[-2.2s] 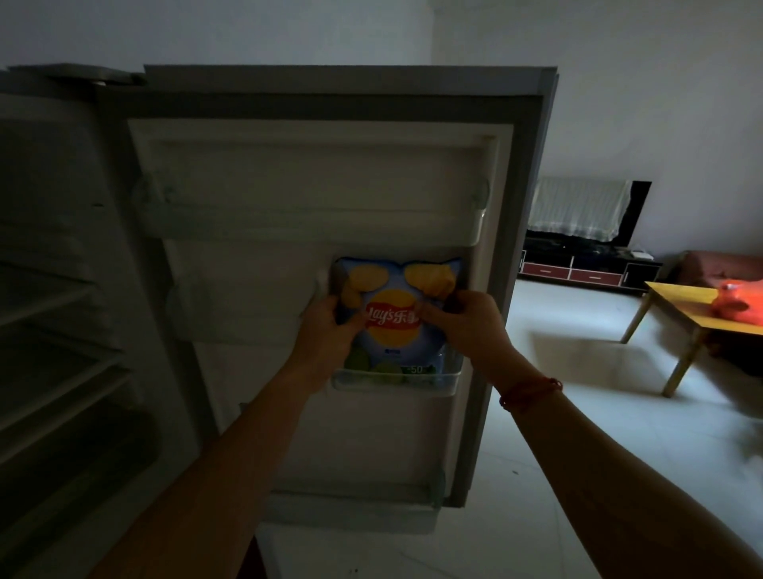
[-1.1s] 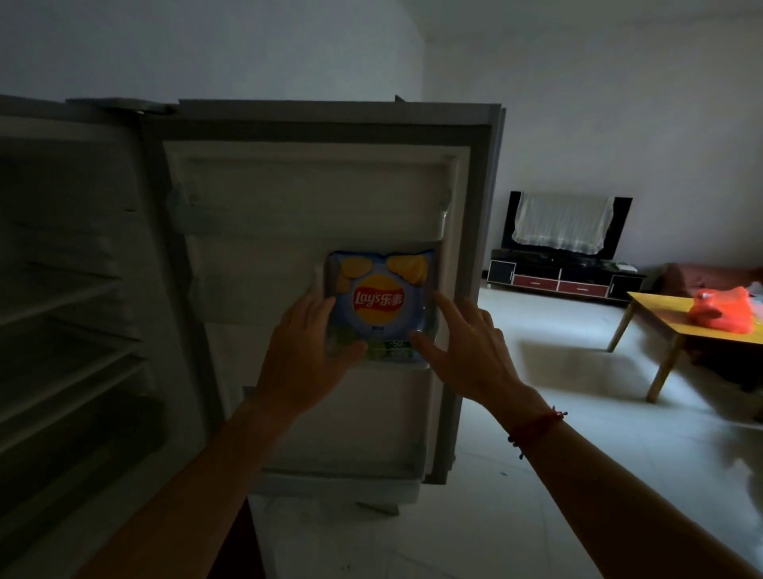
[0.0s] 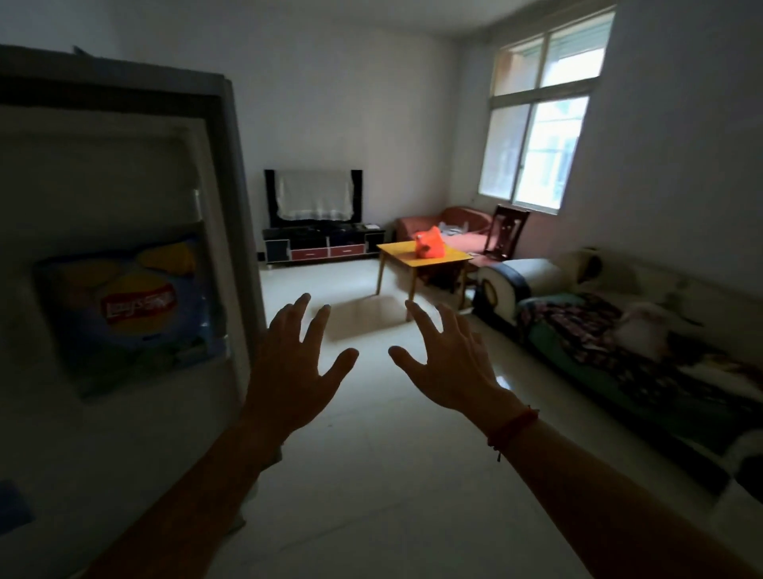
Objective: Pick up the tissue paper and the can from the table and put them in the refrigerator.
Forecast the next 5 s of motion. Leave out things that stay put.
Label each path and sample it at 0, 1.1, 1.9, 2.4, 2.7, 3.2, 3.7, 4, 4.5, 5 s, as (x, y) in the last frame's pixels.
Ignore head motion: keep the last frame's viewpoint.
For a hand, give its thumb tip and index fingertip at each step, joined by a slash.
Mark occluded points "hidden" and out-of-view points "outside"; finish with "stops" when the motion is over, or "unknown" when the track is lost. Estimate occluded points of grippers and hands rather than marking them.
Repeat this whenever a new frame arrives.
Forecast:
left hand: (353, 348)/(326, 307) (480, 304)/(452, 284) (454, 256)/(441, 247) (463, 236)/(452, 227) (461, 228)/(452, 221) (450, 217)/(443, 213) (450, 212)/(443, 210) (449, 209)/(442, 206) (443, 207)/(436, 205) (434, 207)/(429, 207)
right hand: (394, 346)/(413, 297) (518, 306)/(533, 277) (478, 257)/(488, 242) (479, 236)/(486, 225) (475, 230)/(481, 218) (461, 218)/(466, 210) (461, 213)/(464, 206) (461, 209)/(464, 203) (450, 210)/(452, 205) (442, 211)/(443, 207)

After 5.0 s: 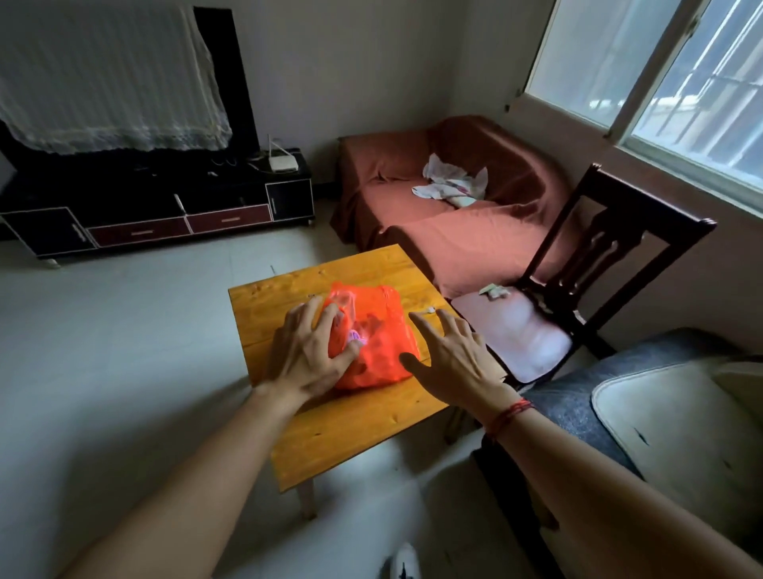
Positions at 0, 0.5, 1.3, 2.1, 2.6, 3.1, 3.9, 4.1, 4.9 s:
brown tissue paper pack: hidden (342, 300) (342, 300) (347, 304) (346, 311) (346, 285) (312, 154) (303, 119) (245, 102)
purple and blue can: (354, 343) (354, 343) (354, 343) (353, 341) (351, 350) (355, 324) (376, 170) (382, 126) (348, 93)
left hand: (358, 339)/(337, 307) (356, 281)/(331, 269) (349, 285)/(336, 272) (350, 300)/(336, 295) (353, 308)/(330, 290) (347, 289)/(337, 280) (304, 159)/(291, 139) (291, 129)/(277, 107) (234, 112)/(208, 82)
right hand: (401, 352)/(413, 306) (389, 287)/(393, 260) (362, 297)/(363, 280) (351, 325)/(362, 331) (342, 344)/(358, 340) (349, 324)/(359, 310) (367, 178)/(373, 165) (370, 140)/(378, 118) (336, 111)/(338, 80)

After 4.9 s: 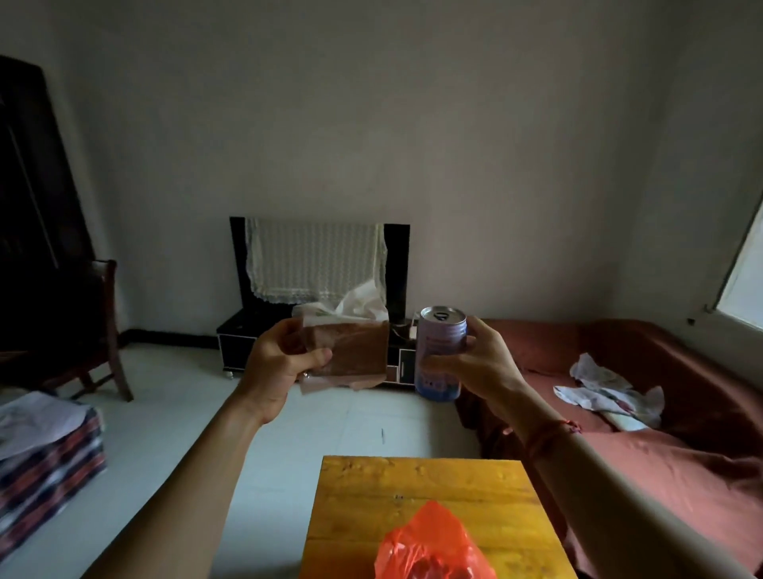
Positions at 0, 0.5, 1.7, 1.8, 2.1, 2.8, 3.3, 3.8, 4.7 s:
brown tissue paper pack: (346, 346) (111, 403) hidden hidden hidden hidden hidden hidden hidden
purple and blue can: (440, 353) (243, 382) hidden hidden hidden hidden hidden hidden hidden
left hand: (330, 357)/(323, 327) (85, 425)/(73, 384) unknown
right hand: (422, 369)/(437, 334) (224, 406)/(248, 354) unknown

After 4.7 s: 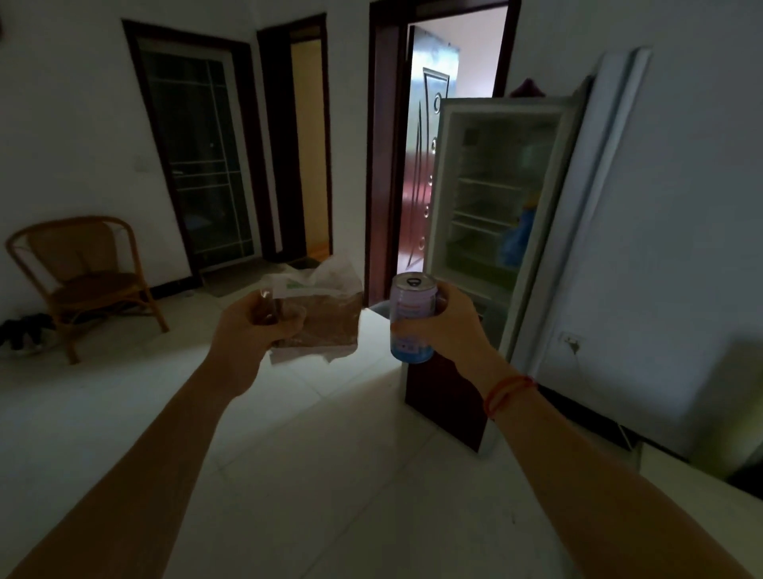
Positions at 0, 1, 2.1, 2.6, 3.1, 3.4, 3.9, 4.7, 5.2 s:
brown tissue paper pack: (315, 319) (357, 213) (461, 172) (479, 165) (493, 163) (502, 164) (511, 172) (510, 171) (506, 166)
purple and blue can: (412, 318) (405, 221) (492, 181) (511, 170) (520, 165) (529, 166) (542, 173) (536, 171) (535, 169)
left hand: (303, 318)/(301, 297) (349, 212)/(352, 204) (452, 172)/(456, 165) (472, 164)/(474, 157) (487, 160)/(490, 155) (496, 163)/(496, 159) (504, 163)/(498, 163) (500, 169)/(497, 167) (496, 158)/(494, 158)
right hand: (386, 321)/(408, 293) (392, 223)/(405, 210) (480, 179)/(497, 171) (501, 168)/(513, 162) (512, 165)/(520, 158) (518, 165)/(530, 159) (534, 171)/(545, 167) (526, 169)/(544, 162) (526, 169)/(546, 161)

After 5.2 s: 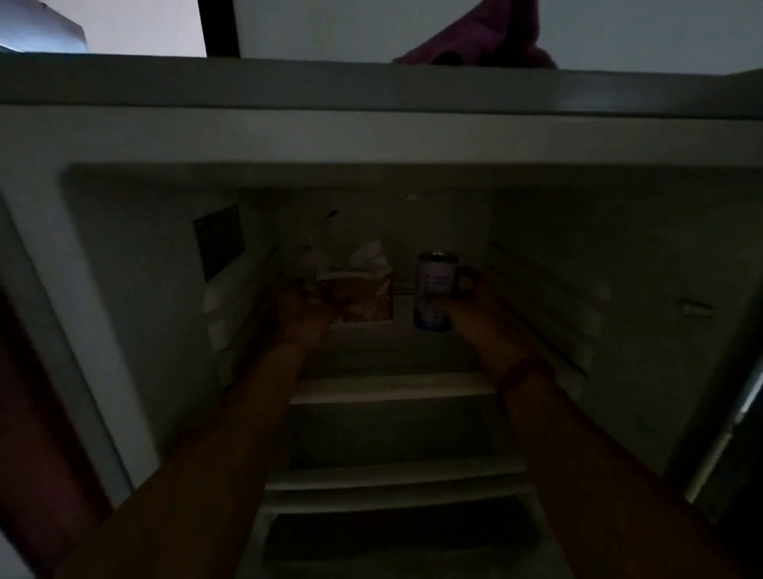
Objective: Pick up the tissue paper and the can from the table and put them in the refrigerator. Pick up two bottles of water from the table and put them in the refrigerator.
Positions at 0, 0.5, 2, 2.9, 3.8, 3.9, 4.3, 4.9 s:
left hand: (329, 284)/(311, 276) (341, 356)/(314, 313) unknown
right hand: (424, 299)/(452, 266) (419, 340)/(429, 302) unknown

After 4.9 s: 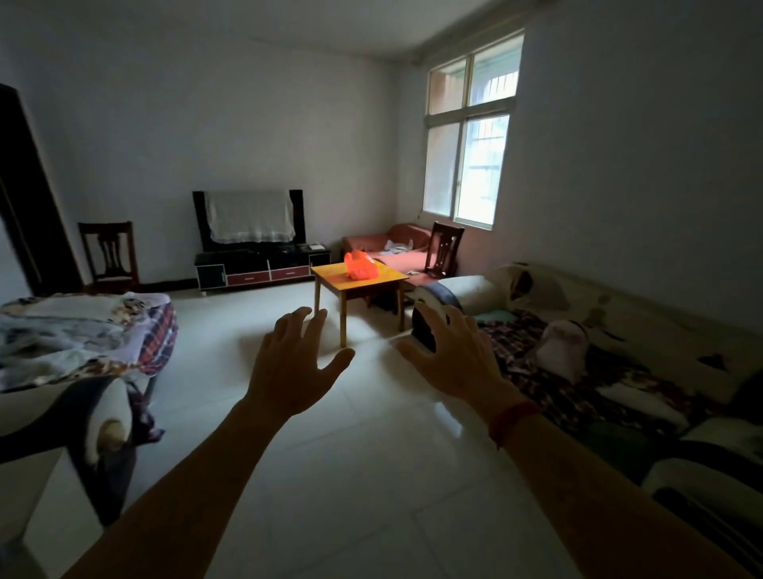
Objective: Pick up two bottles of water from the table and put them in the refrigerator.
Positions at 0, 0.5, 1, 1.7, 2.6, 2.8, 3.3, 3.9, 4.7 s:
left hand: (351, 351)/(321, 321) (382, 331)/(357, 302) (372, 301)/(354, 283) (370, 268)/(357, 259) (365, 239)/(356, 237) (363, 234)/(355, 232) (365, 228)/(359, 226) (363, 224)/(357, 223) (354, 237)/(351, 239)
right hand: (398, 341)/(418, 304) (421, 328)/(437, 292) (398, 299)/(410, 275) (388, 266)/(396, 252) (378, 240)/(382, 232) (376, 236)/(381, 227) (375, 233)/(379, 225) (373, 231)/(375, 224) (361, 240)/(362, 236)

